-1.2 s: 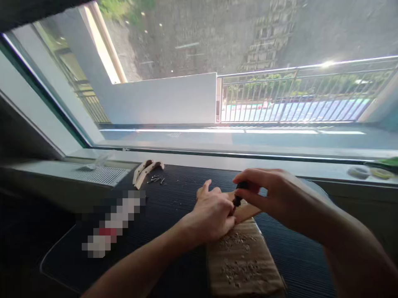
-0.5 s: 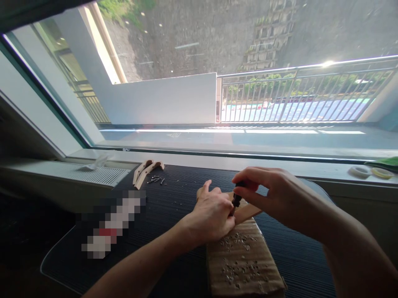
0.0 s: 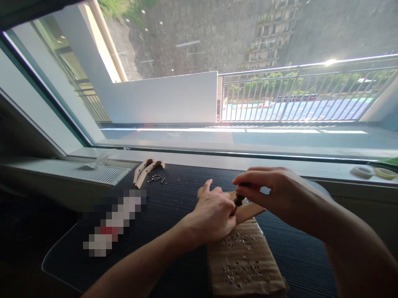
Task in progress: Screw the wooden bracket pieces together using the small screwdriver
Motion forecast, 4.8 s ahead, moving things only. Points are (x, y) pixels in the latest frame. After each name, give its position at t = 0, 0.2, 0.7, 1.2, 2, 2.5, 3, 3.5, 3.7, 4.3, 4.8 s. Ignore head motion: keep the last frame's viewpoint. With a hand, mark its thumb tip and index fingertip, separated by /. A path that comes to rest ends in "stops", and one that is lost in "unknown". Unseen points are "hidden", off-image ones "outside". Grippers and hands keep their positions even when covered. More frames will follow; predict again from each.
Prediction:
right hand: (242, 190)/(234, 189) (239, 189)/(233, 192) (242, 192)/(234, 189) (248, 193)/(233, 188) (249, 193)/(234, 186) (241, 189)/(233, 183) (242, 185)/(239, 186) (247, 190)/(236, 182) (242, 187)/(236, 184) (243, 190)/(231, 186) (240, 189)/(230, 182)

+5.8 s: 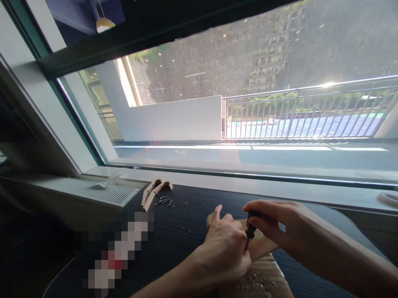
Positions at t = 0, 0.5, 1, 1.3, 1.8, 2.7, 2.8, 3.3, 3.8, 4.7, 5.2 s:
left hand: (250, 251)/(250, 244) (247, 250)/(249, 247) (249, 251)/(245, 252) (253, 250)/(254, 242) (252, 250)/(249, 247) (252, 249)/(252, 247) (251, 249)/(251, 248) (251, 251)/(246, 251) (253, 249)/(255, 246) (251, 248)/(256, 244) (252, 252)/(247, 253)
right hand: (254, 219)/(243, 217) (253, 218)/(249, 224) (251, 219)/(250, 225) (250, 223)/(247, 226) (250, 221)/(243, 218) (250, 220)/(249, 224) (251, 222)/(247, 220) (254, 222)/(251, 225) (255, 228)/(253, 239) (251, 226)/(253, 237) (257, 220)/(243, 211)

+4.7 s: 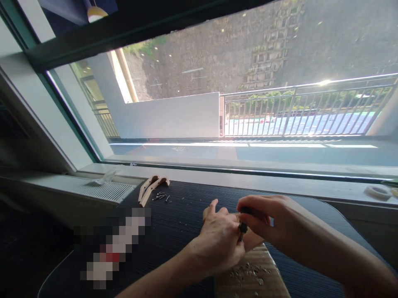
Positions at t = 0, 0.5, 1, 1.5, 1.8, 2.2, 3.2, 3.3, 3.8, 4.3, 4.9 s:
left hand: (244, 239)/(249, 235) (245, 243)/(240, 244) (245, 241)/(239, 243) (248, 240)/(246, 242) (245, 242)/(241, 244) (247, 241)/(246, 242) (247, 241)/(247, 238) (248, 242)/(246, 239) (247, 241)/(243, 243) (246, 242)/(241, 247) (245, 241)/(249, 240)
right hand: (244, 217)/(245, 228) (250, 212)/(236, 204) (245, 212)/(241, 213) (249, 216)/(240, 216) (247, 211)/(247, 221) (251, 225)/(238, 223) (249, 218)/(235, 216) (248, 216)/(236, 218) (246, 214)/(238, 213) (250, 222)/(247, 226) (252, 228)/(244, 235)

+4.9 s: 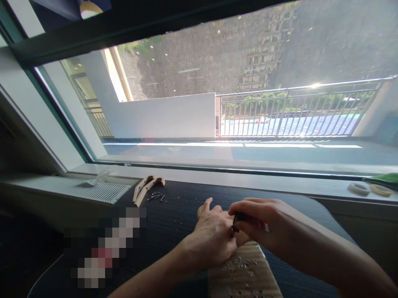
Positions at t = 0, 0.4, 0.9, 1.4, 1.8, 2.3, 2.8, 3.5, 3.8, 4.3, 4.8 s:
small black screwdriver: (236, 225) (238, 220) (238, 221) (237, 222) (239, 220) (238, 220) (238, 220) (236, 222) (235, 222) (237, 220) (237, 217)
left hand: (237, 236)/(241, 235) (240, 236)/(234, 240) (240, 237)/(234, 240) (238, 237)/(240, 233) (241, 236)/(234, 239) (238, 237)/(236, 236) (239, 237)/(238, 237) (239, 237)/(241, 231) (239, 236)/(240, 231) (241, 236)/(235, 236) (238, 236)/(232, 237)
right hand: (242, 223)/(234, 230) (239, 215)/(236, 218) (239, 215)/(235, 220) (242, 220)/(230, 221) (240, 214)/(237, 221) (242, 217)/(230, 214) (242, 217)/(231, 211) (240, 218)/(228, 216) (240, 219)/(234, 227) (241, 214)/(229, 208) (240, 210)/(231, 210)

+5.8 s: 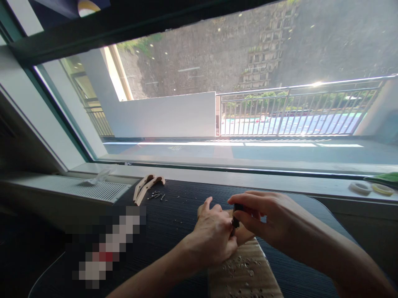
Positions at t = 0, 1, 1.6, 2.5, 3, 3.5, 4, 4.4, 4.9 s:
small black screwdriver: (236, 219) (236, 220) (237, 219) (235, 219) (238, 216) (236, 220) (238, 217) (238, 219) (237, 226)
left hand: (240, 236)/(239, 233) (241, 235)/(237, 236) (241, 236)/(236, 236) (240, 235)/(238, 234) (235, 235)/(232, 236) (238, 235)/(239, 230) (239, 243)/(232, 243) (239, 241)/(237, 240) (238, 244)/(239, 243)
right hand: (239, 213)/(230, 207) (239, 214)/(232, 220) (242, 214)/(228, 207) (239, 215)/(227, 209) (239, 210)/(241, 217) (237, 217)/(235, 223) (237, 210)/(239, 218) (237, 214)/(241, 223) (239, 225)/(235, 231)

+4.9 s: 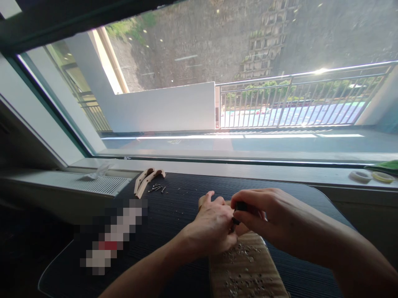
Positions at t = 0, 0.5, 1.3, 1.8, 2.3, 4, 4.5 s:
small black screwdriver: (238, 216) (237, 211) stops
left hand: (238, 232)/(239, 232) (237, 231)/(234, 230) (227, 237)/(229, 230) (232, 234)/(229, 229) (236, 229)/(233, 231) (236, 227)/(234, 227) (238, 226)/(238, 224)
right hand: (240, 215)/(236, 220) (237, 207)/(236, 211) (239, 203)/(240, 208) (237, 208)/(238, 215) (240, 201)/(227, 196) (237, 202)/(229, 205) (241, 204)/(227, 200)

